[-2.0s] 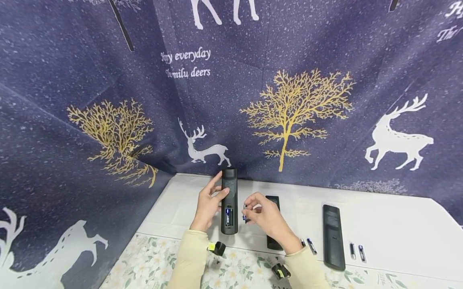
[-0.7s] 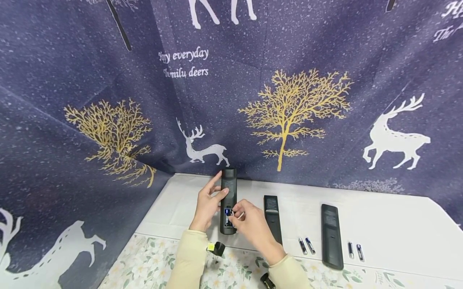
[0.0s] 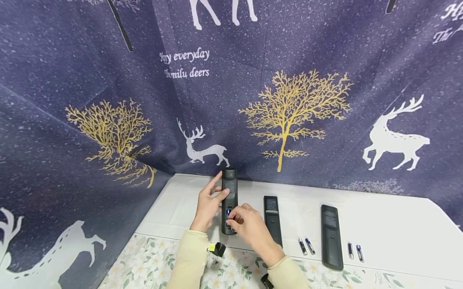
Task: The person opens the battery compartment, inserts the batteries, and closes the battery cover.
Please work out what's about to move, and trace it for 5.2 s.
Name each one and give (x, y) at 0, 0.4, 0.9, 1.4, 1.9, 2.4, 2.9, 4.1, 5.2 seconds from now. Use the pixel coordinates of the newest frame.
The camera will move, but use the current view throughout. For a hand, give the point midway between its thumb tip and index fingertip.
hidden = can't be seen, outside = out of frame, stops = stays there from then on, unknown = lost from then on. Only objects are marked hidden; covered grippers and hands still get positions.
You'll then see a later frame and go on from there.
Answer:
right hand: (227, 223) (227, 227) (232, 211) (234, 206) (235, 205) (238, 201) (242, 205) (243, 216) (245, 212)

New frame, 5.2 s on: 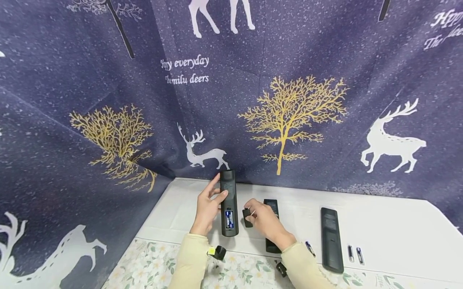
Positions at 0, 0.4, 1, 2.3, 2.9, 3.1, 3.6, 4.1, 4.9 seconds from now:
black battery cover: (247, 218) (249, 216) (250, 213) (232, 220) (232, 219) (232, 219) (236, 221) (237, 222) (233, 221)
right hand: (245, 215) (248, 213) (248, 210) (230, 216) (230, 216) (230, 215) (239, 202) (238, 203) (236, 207)

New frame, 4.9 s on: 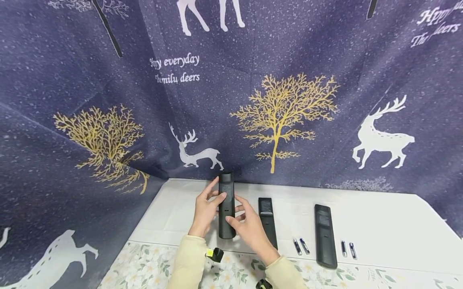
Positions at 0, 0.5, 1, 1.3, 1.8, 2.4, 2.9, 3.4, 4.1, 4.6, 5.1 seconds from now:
black remote with rounded ends: (226, 206) (225, 212) (225, 220) stops
black battery cover: (227, 221) (226, 227) (225, 233) (225, 235) (223, 236) (223, 237) (223, 234) stops
left hand: (220, 186) (219, 195) (219, 202) (219, 204) (219, 206) (219, 203) (243, 199) (261, 205) stops
right hand: (230, 206) (228, 213) (226, 218) (226, 220) (224, 225) (226, 226) (249, 219) (269, 218) stops

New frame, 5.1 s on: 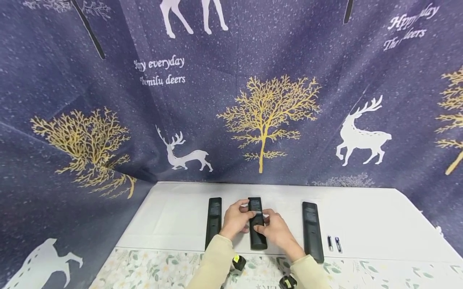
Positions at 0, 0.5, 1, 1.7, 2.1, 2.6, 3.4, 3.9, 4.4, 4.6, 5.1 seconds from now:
black remote with square top: (257, 223) (257, 222) (255, 220) (255, 219) (255, 217) (254, 217) (255, 216) (255, 214) stops
dark gray battery cover: (258, 234) (257, 233) (256, 230) (256, 229) (255, 228) (256, 227) (257, 226) (258, 224) (270, 216) (274, 216) (273, 218)
left hand: (251, 207) (251, 207) (252, 204) (251, 200) (250, 198) (249, 198) (249, 197) (247, 194) stops
right hand: (259, 220) (259, 220) (257, 218) (255, 224) (254, 227) (254, 229) (254, 226) (258, 218) (270, 211) (274, 210) (275, 212)

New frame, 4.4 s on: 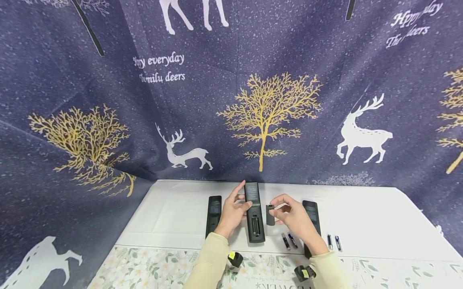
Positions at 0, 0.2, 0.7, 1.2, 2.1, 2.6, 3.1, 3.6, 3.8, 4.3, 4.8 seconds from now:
dark gray battery cover: (270, 215) (274, 214) (273, 217) (273, 221) stops
right hand: (270, 209) (274, 209) (275, 211) (274, 215) (277, 219) (276, 220) (275, 218) (271, 216) (274, 220) (279, 236) (283, 244)

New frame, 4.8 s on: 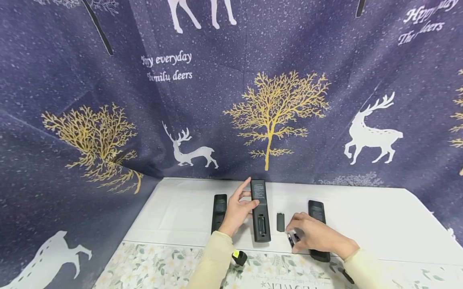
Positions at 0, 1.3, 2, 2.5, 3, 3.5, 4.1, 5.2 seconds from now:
dark and silver battery: (291, 240) (292, 238) (283, 222) (272, 221) (267, 218) (263, 222) stops
right hand: (288, 244) (290, 242) (282, 226) (272, 220) (266, 218) (262, 221) (260, 220) (264, 202)

